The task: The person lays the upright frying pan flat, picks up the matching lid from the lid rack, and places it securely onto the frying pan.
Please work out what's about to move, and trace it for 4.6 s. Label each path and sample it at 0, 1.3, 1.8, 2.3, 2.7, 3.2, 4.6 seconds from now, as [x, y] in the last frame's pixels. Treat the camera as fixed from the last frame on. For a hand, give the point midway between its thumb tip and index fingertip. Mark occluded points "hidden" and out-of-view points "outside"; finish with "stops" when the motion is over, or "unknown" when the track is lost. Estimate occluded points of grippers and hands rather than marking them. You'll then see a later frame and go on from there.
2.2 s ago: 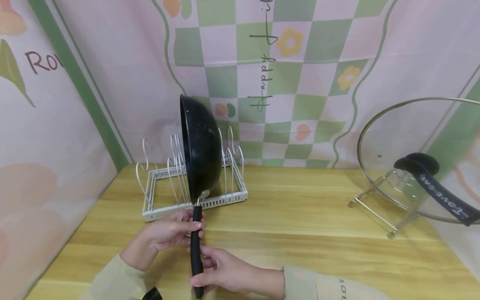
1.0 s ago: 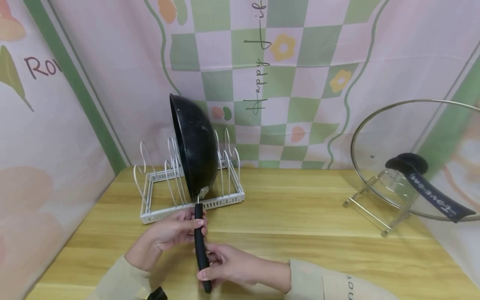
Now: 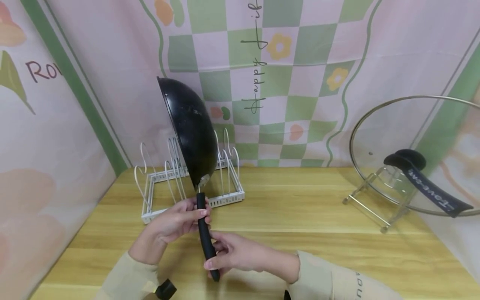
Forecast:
black frying pan: [193, 139] [191, 126] [190, 122] [192, 116] [196, 112] [201, 109] [229, 97]
left hand: [218, 210] [220, 202] [221, 200] [225, 199] [228, 199] [233, 197] [254, 194]
right hand: [211, 251] [214, 244] [216, 243] [218, 244] [221, 244] [224, 243] [242, 238]

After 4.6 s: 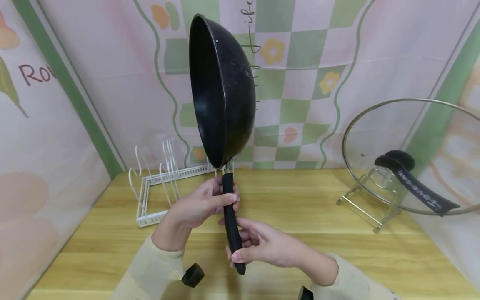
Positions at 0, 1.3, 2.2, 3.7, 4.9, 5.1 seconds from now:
black frying pan: [223, 100] [249, 98] [267, 97] [287, 115] [290, 134] [292, 138]
left hand: [248, 195] [266, 195] [278, 195] [289, 196] [287, 206] [287, 207]
right hand: [236, 239] [252, 235] [261, 236] [264, 241] [262, 251] [261, 253]

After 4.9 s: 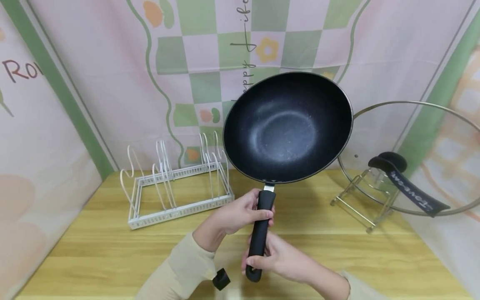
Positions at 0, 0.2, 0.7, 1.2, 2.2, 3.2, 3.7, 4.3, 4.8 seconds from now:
black frying pan: [286, 135] [287, 139] [289, 146] [288, 153] [285, 166] [281, 174] [282, 180] [282, 185] [282, 186]
left hand: [282, 208] [283, 209] [284, 212] [283, 215] [282, 225] [281, 230] [281, 235] stops
right hand: [257, 253] [257, 255] [259, 259] [258, 262] [257, 267] [254, 271] [253, 273] [250, 280] [249, 282]

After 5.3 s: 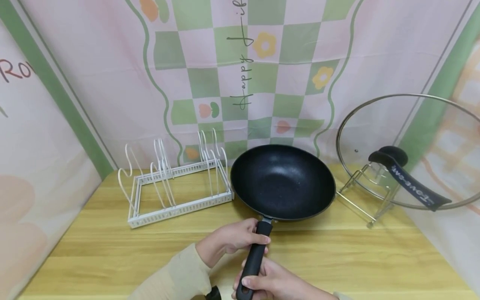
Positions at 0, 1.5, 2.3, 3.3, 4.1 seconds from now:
left hand: [279, 238] [279, 237] [273, 238] [268, 214] [302, 175]
right hand: [249, 279] [253, 274] [263, 280] [300, 248] [346, 198]

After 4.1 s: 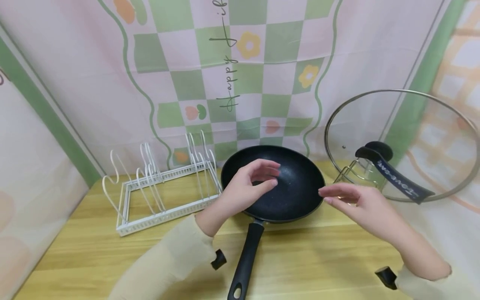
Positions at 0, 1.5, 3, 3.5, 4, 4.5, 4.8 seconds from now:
left hand: [289, 175] [339, 163] [366, 173] stops
right hand: [333, 196] [384, 149] [384, 153] [384, 153] [384, 154] stops

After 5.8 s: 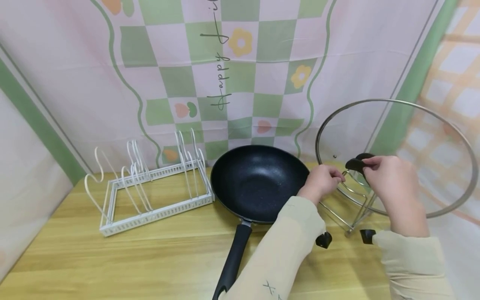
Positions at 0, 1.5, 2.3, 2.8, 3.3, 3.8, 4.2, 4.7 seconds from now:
glass lid with black handle: [373, 162] [374, 169] [373, 172] stops
chrome wire lid rack: [348, 200] [348, 208] [347, 211] stops
left hand: [351, 180] [353, 187] [353, 191] [352, 194] [350, 197] unknown
right hand: [375, 165] [376, 171] [375, 175] [376, 177] [375, 179] [370, 178] [365, 179] [366, 180]

